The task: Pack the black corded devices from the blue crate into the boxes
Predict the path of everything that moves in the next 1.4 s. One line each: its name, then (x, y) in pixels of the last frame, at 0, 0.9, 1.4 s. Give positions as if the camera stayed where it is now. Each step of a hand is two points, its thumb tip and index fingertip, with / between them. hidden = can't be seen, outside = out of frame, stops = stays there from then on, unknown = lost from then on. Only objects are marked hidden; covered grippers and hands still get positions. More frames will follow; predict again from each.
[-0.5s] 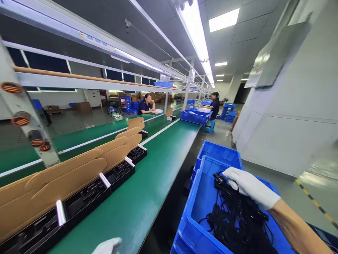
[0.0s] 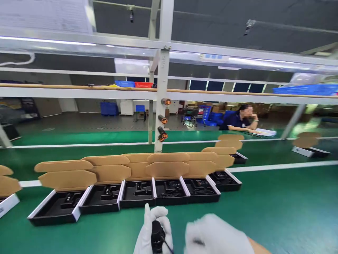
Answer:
black corded device: (157, 235) (140, 207) (149, 207)
left hand: (148, 203)/(164, 209) (137, 178)/(148, 196) (139, 189)/(151, 189)
right hand: (178, 210)/(186, 217) (144, 216)/(136, 208) (153, 212)/(142, 201)

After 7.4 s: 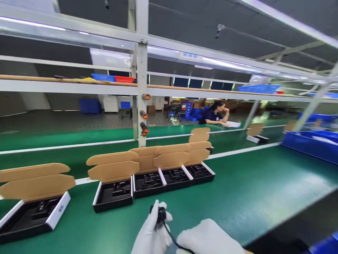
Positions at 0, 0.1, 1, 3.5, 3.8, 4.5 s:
black corded device: (160, 215) (140, 207) (123, 207) (104, 191) (117, 187) (122, 190)
left hand: (157, 199)/(166, 204) (140, 193)/(145, 195) unknown

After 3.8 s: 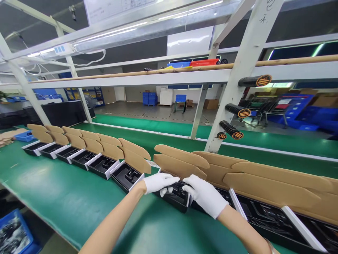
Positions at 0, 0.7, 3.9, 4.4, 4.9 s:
black corded device: (178, 189) (179, 192) (217, 200) (217, 200) hidden
black corded device: hidden hidden (235, 253) (192, 204) (203, 231)
round orange and black cap: hidden hidden (240, 136) (238, 135) (217, 243)
left hand: (179, 179)/(176, 191) (180, 202)/(171, 199) (238, 224)/(239, 237) (189, 185)/(198, 197) (203, 198)/(207, 228)
right hand: (185, 184)/(183, 187) (185, 208)/(185, 206) (273, 219)/(285, 235) (221, 140)/(227, 140) (212, 242)/(197, 229)

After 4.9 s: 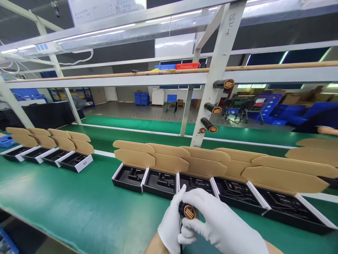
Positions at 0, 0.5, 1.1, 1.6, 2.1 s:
black corded device: (184, 210) (188, 209) (185, 185) (169, 179) (162, 175)
left hand: (185, 183)/(189, 207) (157, 183)/(172, 180) unknown
right hand: (190, 217)/(179, 208) (184, 216)/(173, 197) (183, 187)/(181, 175) (171, 178)/(171, 179) (158, 176)/(157, 172)

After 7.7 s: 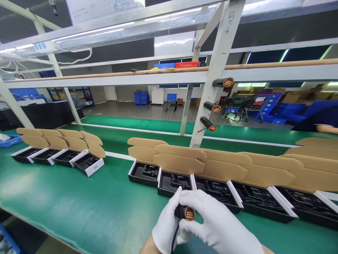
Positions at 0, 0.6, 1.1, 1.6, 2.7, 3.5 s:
black corded device: (182, 212) (196, 206) (193, 173) (185, 179) (182, 185) (178, 184)
round orange and black cap: (189, 213) (186, 183) (185, 170) hidden hidden hidden
left hand: (179, 187)/(192, 198) (170, 184)/(186, 202) unknown
right hand: (185, 220)/(176, 208) (198, 211)/(188, 191) (192, 175)/(191, 167) (187, 180)/(185, 177) (185, 177)/(182, 175) (179, 196)/(178, 194)

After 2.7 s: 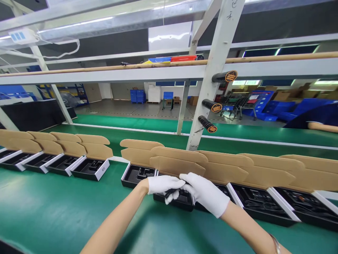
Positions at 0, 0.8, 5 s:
left hand: (185, 181)/(181, 194) (160, 186)/(156, 181) (221, 231)/(223, 232)
right hand: (182, 182)/(178, 179) (176, 202)/(175, 199) outside

